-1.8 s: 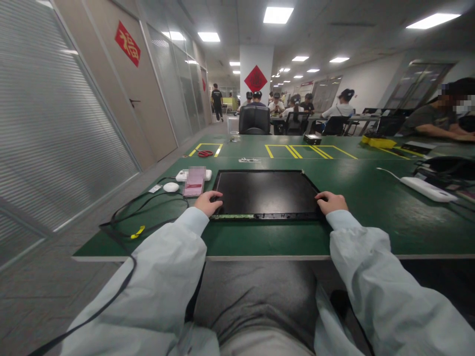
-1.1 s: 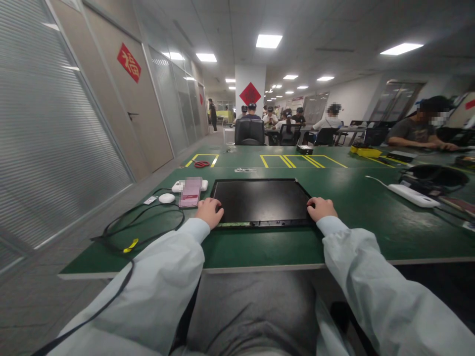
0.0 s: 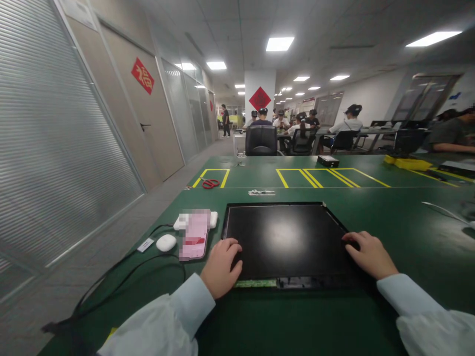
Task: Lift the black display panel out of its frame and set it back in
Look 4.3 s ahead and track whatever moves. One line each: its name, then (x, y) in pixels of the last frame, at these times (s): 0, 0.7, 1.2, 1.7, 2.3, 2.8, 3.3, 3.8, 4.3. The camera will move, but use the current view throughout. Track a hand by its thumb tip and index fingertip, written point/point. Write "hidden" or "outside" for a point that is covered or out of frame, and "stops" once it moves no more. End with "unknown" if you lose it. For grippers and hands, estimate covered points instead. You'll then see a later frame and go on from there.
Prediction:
left hand: (237, 262)/(243, 255) (231, 266)/(242, 253) (229, 258)/(233, 240) (218, 254)/(230, 244) (221, 256)/(231, 244) (225, 250)/(230, 239) (225, 247)/(223, 233) (231, 240)/(230, 232) (234, 247)/(235, 229)

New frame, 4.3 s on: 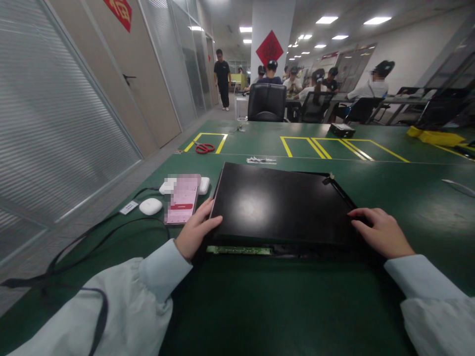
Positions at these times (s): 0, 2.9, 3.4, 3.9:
black display panel: (281, 203) hidden (407, 192) (402, 192)
left hand: (224, 215)/(227, 197) (235, 260)/(249, 245) stops

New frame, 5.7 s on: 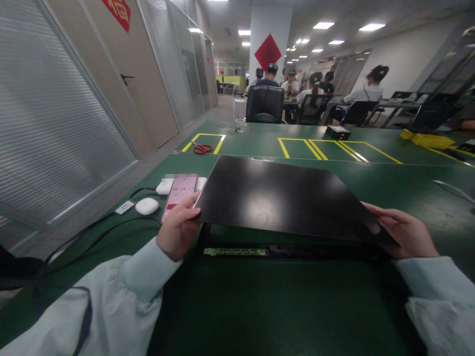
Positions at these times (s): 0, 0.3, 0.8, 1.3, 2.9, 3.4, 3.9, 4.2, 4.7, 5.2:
black display panel: (282, 195) (278, 193) (278, 199) (279, 200) (280, 208) stops
left hand: (205, 210)/(214, 192) (206, 210)/(212, 191) (212, 219)/(210, 200) (215, 218)/(215, 200) (220, 220)/(220, 204) (219, 224)/(219, 212) (215, 223)/(220, 206) (224, 233)/(230, 217) (223, 234)/(229, 220) (215, 225)/(220, 211)
right hand: (374, 213)/(360, 201) (372, 213)/(374, 196) unknown

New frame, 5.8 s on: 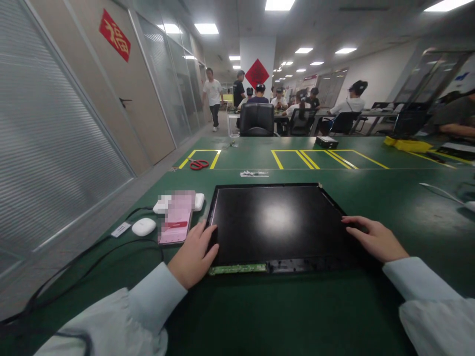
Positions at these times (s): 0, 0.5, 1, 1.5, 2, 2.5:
left hand: (216, 243)/(216, 228) (215, 243)/(217, 228) (207, 239)/(218, 221) (210, 230)/(208, 213) (219, 226)/(215, 215) unknown

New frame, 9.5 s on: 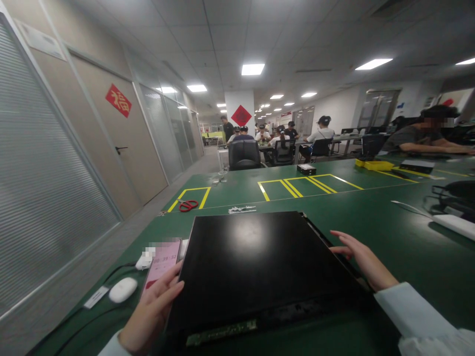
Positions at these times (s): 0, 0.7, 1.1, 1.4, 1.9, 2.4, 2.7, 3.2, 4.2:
black display panel: (256, 260) (260, 261) (262, 261) (263, 261) (263, 259) (261, 261) (262, 261) (262, 262) (267, 262)
left hand: (187, 277)/(188, 257) (195, 280)/(196, 262) (200, 279)/(202, 262) (203, 279)/(206, 263) (206, 280)/(205, 266) (206, 285)/(207, 265) (208, 288)/(207, 269) (202, 285)/(204, 265) (206, 292)/(207, 269)
right hand: (339, 236)/(329, 232) (342, 237)/(332, 236) (341, 239)/(333, 239) (336, 244)/(331, 245) (334, 248)/(331, 247) (334, 251)/(331, 248) (335, 252)/(332, 249) (336, 253)/(334, 252) (339, 254)/(336, 254)

